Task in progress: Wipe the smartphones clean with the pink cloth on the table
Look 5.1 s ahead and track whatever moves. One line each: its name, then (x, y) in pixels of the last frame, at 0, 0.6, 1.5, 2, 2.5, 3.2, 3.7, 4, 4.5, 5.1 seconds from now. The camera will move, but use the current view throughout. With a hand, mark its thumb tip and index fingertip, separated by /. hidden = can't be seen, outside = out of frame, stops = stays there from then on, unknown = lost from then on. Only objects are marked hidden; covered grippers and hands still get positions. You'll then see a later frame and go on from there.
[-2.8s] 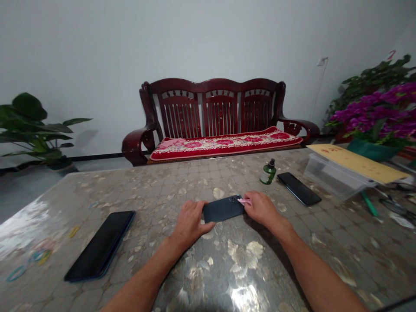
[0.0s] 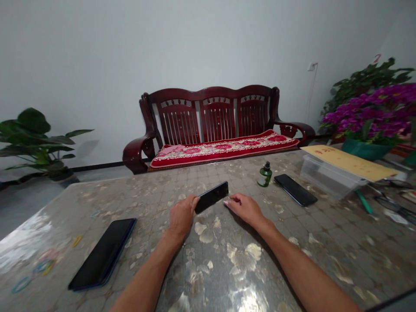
dark blue-gray smartphone: (211, 198) (212, 190) (217, 194) (231, 201) (246, 208) (283, 196) (288, 191) stops
black smartphone: (295, 190) (295, 190) (293, 186) (292, 188) (294, 189) (307, 185) (306, 185) (302, 183) (297, 184) (319, 194)
small pink cloth: (229, 203) (227, 212) stops
left hand: (196, 200)/(196, 203) (199, 195)/(201, 204) (206, 203)/(208, 208) unknown
right hand: (229, 201)/(230, 202) (225, 200)/(222, 192) (285, 190)/(291, 177) (290, 197)/(293, 180) (296, 196)/(296, 178) (308, 190)/(311, 178) (305, 190)/(308, 178) (301, 189)/(305, 176) (297, 189)/(298, 175) (317, 201)/(320, 182)

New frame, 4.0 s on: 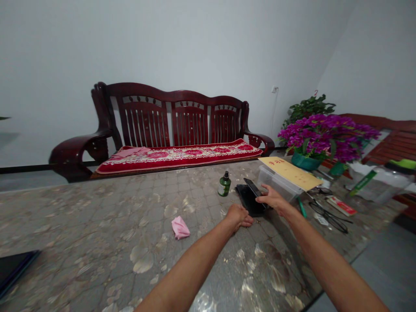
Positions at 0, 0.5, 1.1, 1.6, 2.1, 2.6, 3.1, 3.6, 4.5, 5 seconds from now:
black smartphone: (257, 192) (252, 193) (268, 203) (280, 234) (274, 234) (275, 235) (274, 235) (269, 238) hidden hidden
purple-backed smartphone: (10, 271) (10, 271) (10, 271) (10, 271) (10, 271) (10, 271) (10, 271) (10, 271) outside outside
left hand: (253, 208)/(250, 211) (254, 218)/(252, 213) (255, 217)/(247, 203) (233, 224)/(232, 209) (202, 240)/(206, 223) (185, 257)/(193, 250) (152, 262)/(162, 254) (91, 256)/(101, 247) outside outside
right hand: (255, 198)/(260, 185) (252, 198)/(255, 185) (266, 210)/(271, 191) (290, 249)/(288, 218) (281, 246)/(281, 218) (281, 246)/(281, 220) (281, 246)/(282, 223) (269, 234)/(271, 219) (170, 230)/(168, 220) (175, 238)/(169, 222)

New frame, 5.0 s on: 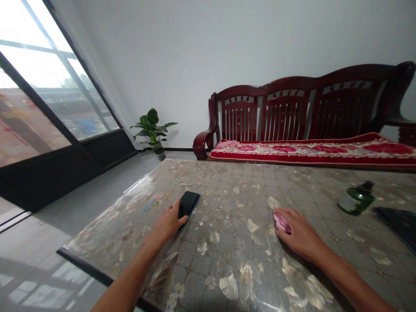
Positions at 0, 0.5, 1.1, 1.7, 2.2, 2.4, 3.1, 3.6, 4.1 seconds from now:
purple-backed smartphone: (186, 208) (187, 208) (185, 209) (183, 209) (200, 210) (208, 210) (263, 208) (272, 221) (277, 215)
small pink cloth: (282, 223) (284, 218) (284, 218) (284, 217) (284, 217) (284, 218) (298, 204) (298, 197) (299, 199)
left hand: (185, 216)/(179, 201) (184, 218)/(180, 202) (186, 220)/(179, 205) (176, 212)/(171, 200) unknown
right hand: (281, 229)/(273, 212) (283, 220)/(275, 210) (283, 220)/(275, 210) (283, 221)/(275, 210) (283, 221)/(275, 211) (283, 220)/(275, 210) (296, 206)/(291, 197) (296, 198)/(292, 191) (297, 202)/(294, 194)

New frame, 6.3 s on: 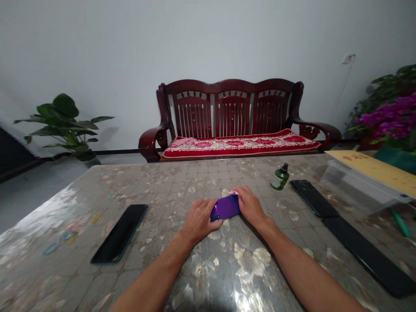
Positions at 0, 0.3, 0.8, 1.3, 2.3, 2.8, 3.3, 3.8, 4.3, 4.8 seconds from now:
small pink cloth: (235, 192) (234, 193) (235, 197) (234, 199) (222, 203) (222, 206) (231, 193) (220, 197) (232, 201) (236, 199)
left hand: (219, 220)/(220, 202) (220, 220)/(219, 204) (220, 220)/(219, 205) (212, 226)/(213, 198) (209, 221)/(209, 196) stops
right hand: (240, 195)/(231, 191) (240, 195)/(231, 192) (238, 199)/(231, 195) (236, 202)/(229, 200) (227, 205)/(220, 205) (228, 207)/(220, 209) (236, 198)/(228, 195) (224, 202)/(217, 200) (237, 206)/(229, 202) (240, 205)/(234, 204)

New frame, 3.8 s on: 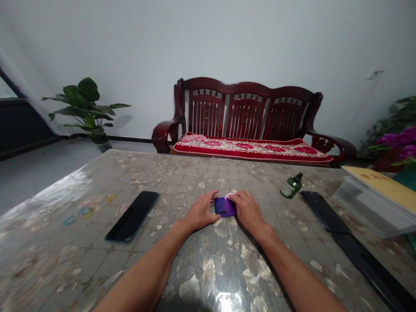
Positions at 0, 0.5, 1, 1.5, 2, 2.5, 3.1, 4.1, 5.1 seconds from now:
purple-backed smartphone: (229, 206) (231, 206) (231, 205) (232, 205) (231, 205) (233, 205) (236, 201) (230, 191) (229, 182)
small pink cloth: (230, 196) (242, 202) (245, 201) (245, 198) (234, 197) (244, 199) (249, 190) (243, 190) hidden
left hand: (217, 217)/(219, 192) (217, 217)/(219, 193) (217, 217)/(220, 194) (218, 216)/(221, 197) (218, 216)/(222, 198) (219, 216)/(224, 204) (221, 207)/(224, 201) (214, 192)/(214, 196) (235, 177)/(235, 173)
right hand: (233, 202)/(226, 198) (246, 208)/(238, 203) (249, 207)/(243, 205) (249, 202)/(242, 200) (239, 200)/(231, 199) (249, 202)/(241, 200) (252, 191)/(246, 188) (247, 193)/(241, 190) unknown

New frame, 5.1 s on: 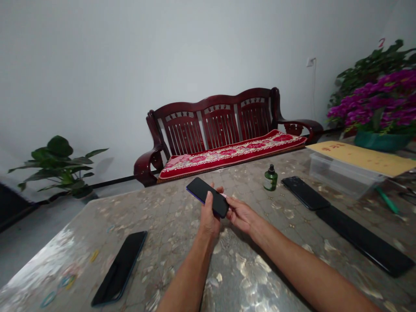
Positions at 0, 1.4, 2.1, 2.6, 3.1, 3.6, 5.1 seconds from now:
purple-backed smartphone: (208, 197) hidden (212, 203) (219, 206) (229, 213) (229, 217) (219, 225)
small pink cloth: hidden (213, 205) (212, 209) (218, 202) (245, 185) (230, 197) (232, 207)

